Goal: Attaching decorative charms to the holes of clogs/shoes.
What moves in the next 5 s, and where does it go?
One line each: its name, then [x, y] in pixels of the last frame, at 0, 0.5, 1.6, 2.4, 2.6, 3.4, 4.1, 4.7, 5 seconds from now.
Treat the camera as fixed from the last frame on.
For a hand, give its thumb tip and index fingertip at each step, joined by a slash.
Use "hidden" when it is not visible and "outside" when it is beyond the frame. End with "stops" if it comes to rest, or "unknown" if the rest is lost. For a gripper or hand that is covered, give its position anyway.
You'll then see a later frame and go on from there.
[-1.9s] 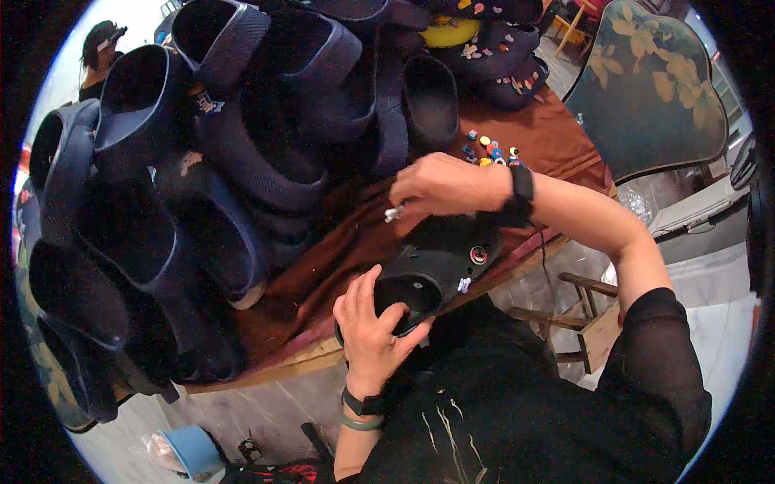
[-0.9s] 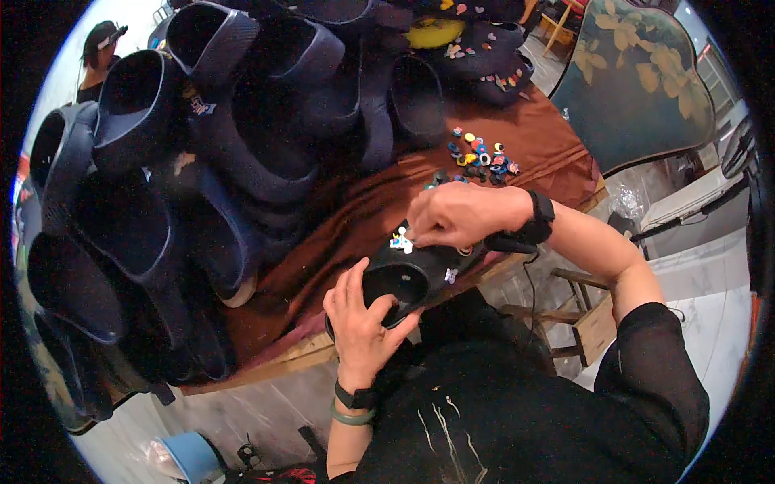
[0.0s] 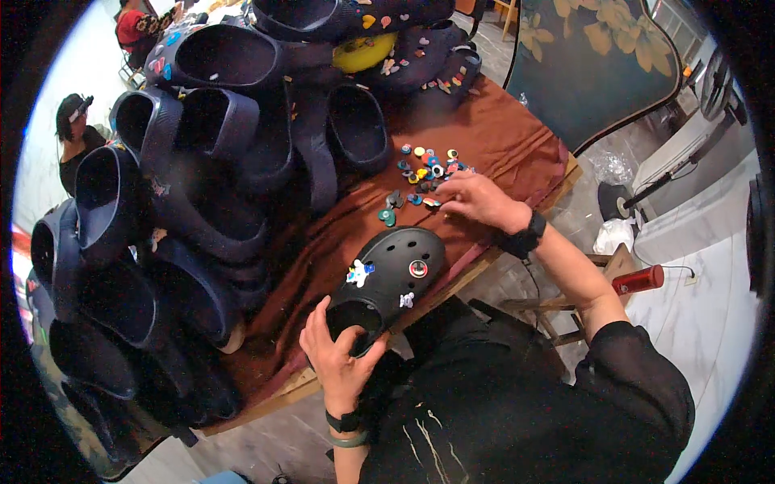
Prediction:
multicolored charm: [432, 202] [393, 245] stops
red figure charm: hidden hidden hidden [455, 191] [451, 196] [410, 246] stops
right hand: [443, 206]/[442, 194] [406, 245]/[400, 238] [464, 190]/[456, 181] [461, 195]/[456, 181] [453, 206]/[447, 191] [432, 258]/[414, 253] [434, 248]/[416, 250] [424, 254]/[417, 248] [420, 256]/[409, 243]

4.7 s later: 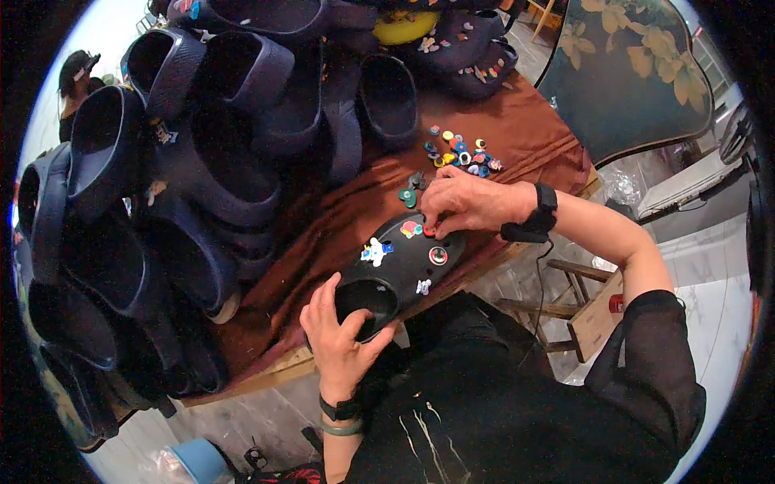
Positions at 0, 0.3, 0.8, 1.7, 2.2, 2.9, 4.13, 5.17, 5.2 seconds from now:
black clog: [400, 265] [399, 266] [398, 267] [396, 266] [393, 265] [395, 268] [391, 270] [399, 241] [397, 234]
white and blue figure charm: [376, 251] [375, 251] [374, 252] [372, 251] [369, 250] [372, 251] [370, 251] [373, 232] [365, 226]
multicolored charm: [411, 229] [411, 229] [410, 231] [407, 228] [404, 228] [407, 228] [405, 229] [397, 189] [385, 177]
red figure charm: [430, 230] [432, 228] [431, 232] [429, 229] [428, 228] [430, 228] [429, 230] [425, 180] [412, 164]
small blue and pink charm: hidden hidden hidden [482, 171] [478, 171] [446, 239] [437, 243] [444, 188] [436, 172]
right hand: [442, 242]/[435, 234] [437, 242]/[426, 228] [455, 243]/[433, 234] [486, 181]/[482, 173] [484, 172]/[485, 165] [454, 249]/[460, 238] [474, 263]/[435, 243] [448, 291]/[454, 256] [445, 298]/[450, 257]

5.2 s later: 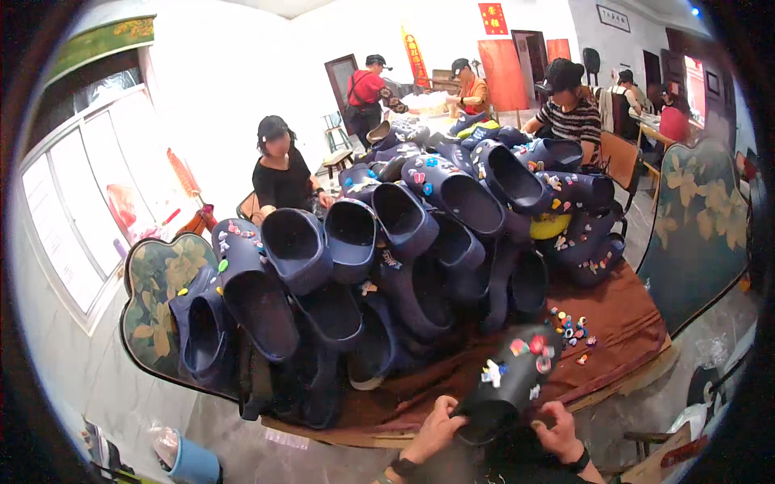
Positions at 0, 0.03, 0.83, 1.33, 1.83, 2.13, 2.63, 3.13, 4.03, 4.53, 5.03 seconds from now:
black clog: [509, 381] [509, 375] [419, 177] [399, 202] stops
navy blue clog: [506, 173] [506, 173] [506, 173] [506, 173] [507, 175] [531, 176] [489, 359] [489, 393] stops
white rabbit charm: hidden hidden hidden hidden hidden hidden [453, 361] [480, 374] stops
pale yellow round charm: hidden hidden hidden hidden hidden hidden [457, 310] [481, 328] [523, 357] stops
small red charm: hidden hidden hidden hidden hidden hidden [475, 318] hidden hidden hidden [525, 374]
small grey-white charm: hidden hidden hidden hidden hidden hidden [450, 329] [505, 357] stops
small rainbow charm: hidden hidden hidden hidden hidden [506, 163] [485, 349] [514, 395] [510, 394] [513, 381] hidden
small lilac figure charm: hidden hidden hidden hidden hidden hidden [479, 334] hidden hidden [521, 405] [521, 405]
left hand: [466, 421]/[451, 407] [471, 417]/[455, 404] [454, 399]/[438, 380] [449, 404]/[443, 396] [447, 404]/[443, 396] [450, 405]/[445, 398] [493, 416]/[476, 385] [447, 421]/[447, 400] [478, 431]/[480, 419] stops
right hand: [528, 426]/[542, 401] [524, 429]/[539, 401] [446, 207]/[440, 203] [420, 215]/[427, 204] [526, 185]/[538, 192] [559, 215]/[551, 209] [513, 443]/[527, 404] [504, 417]/[500, 374] [511, 397]/[510, 384] [517, 376]/[514, 379] [572, 352]/[572, 349]

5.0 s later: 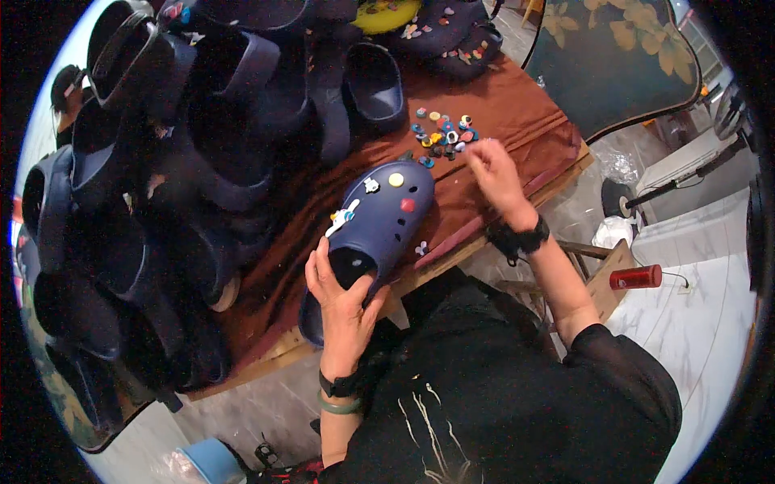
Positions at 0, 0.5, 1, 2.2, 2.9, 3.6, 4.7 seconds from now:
navy blue clog: [369, 238] [368, 238] [366, 238] [368, 242] [365, 260] [357, 258] [375, 231]
white rabbit charm: [341, 218] [340, 219] [338, 219] [346, 219] [374, 201] [365, 210] hidden
small lilac figure charm: [421, 248] [450, 194] hidden hidden hidden hidden hidden
left hand: [382, 294]/[372, 283] [378, 295]/[369, 285] [380, 295]/[371, 283] [379, 299]/[372, 286] [396, 290]/[386, 281] [392, 292]/[383, 280] [366, 296]/[362, 270]
right hand: [463, 161]/[462, 158] [445, 201]/[450, 189] [403, 219]/[386, 202] [393, 188]/[385, 171] [384, 185]/[373, 175] [361, 201]/[356, 194] [321, 221]/[342, 218]

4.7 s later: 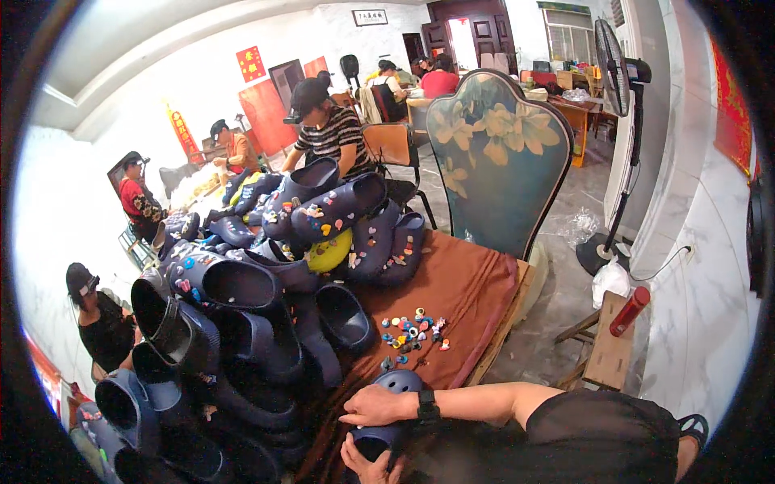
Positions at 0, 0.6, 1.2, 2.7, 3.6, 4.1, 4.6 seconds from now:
left hand: [396, 461]/[384, 446] [403, 462]/[392, 457] [403, 462]/[388, 457] [406, 461]/[392, 454] [407, 460]/[395, 453] [404, 462]/[389, 456] [395, 465]/[380, 464]
right hand: [342, 421]/[358, 415] [415, 313]/[423, 318] [442, 328]/[436, 323] [441, 315]/[441, 307] [414, 353]/[413, 359] [456, 349]/[452, 349] [493, 350]/[490, 341]

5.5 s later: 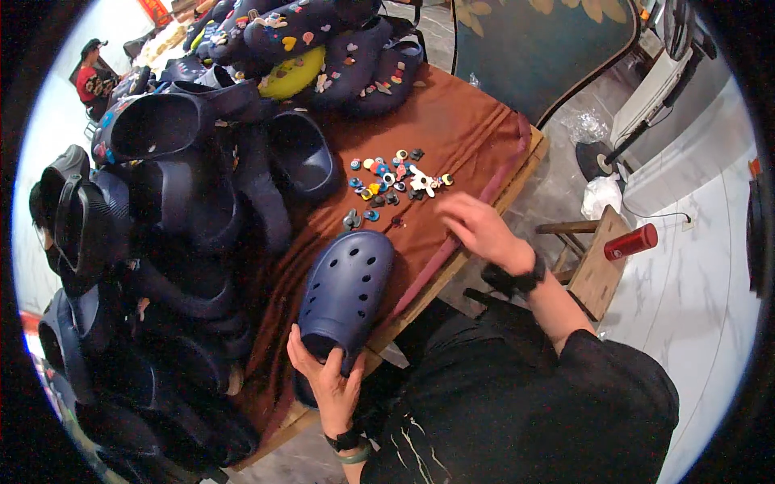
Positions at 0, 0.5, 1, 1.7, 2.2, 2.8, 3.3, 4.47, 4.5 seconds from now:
navy blue clog: [341, 300] [341, 300] [345, 300] [343, 317] [347, 307] stops
white rabbit charm: [423, 181] [434, 161] [430, 173] [422, 193] [422, 193] [426, 178] [372, 259] stops
small red and white charm: hidden hidden [419, 195] [323, 304] [318, 310] [320, 301] [318, 303] stops
right hand: [445, 224]/[439, 214] [432, 178]/[426, 169] [428, 196]/[416, 190] [332, 302]/[322, 300] [337, 310]/[332, 306] [433, 184]/[436, 176] [392, 259]/[380, 246] [447, 175]/[446, 165] [446, 175]/[446, 165]

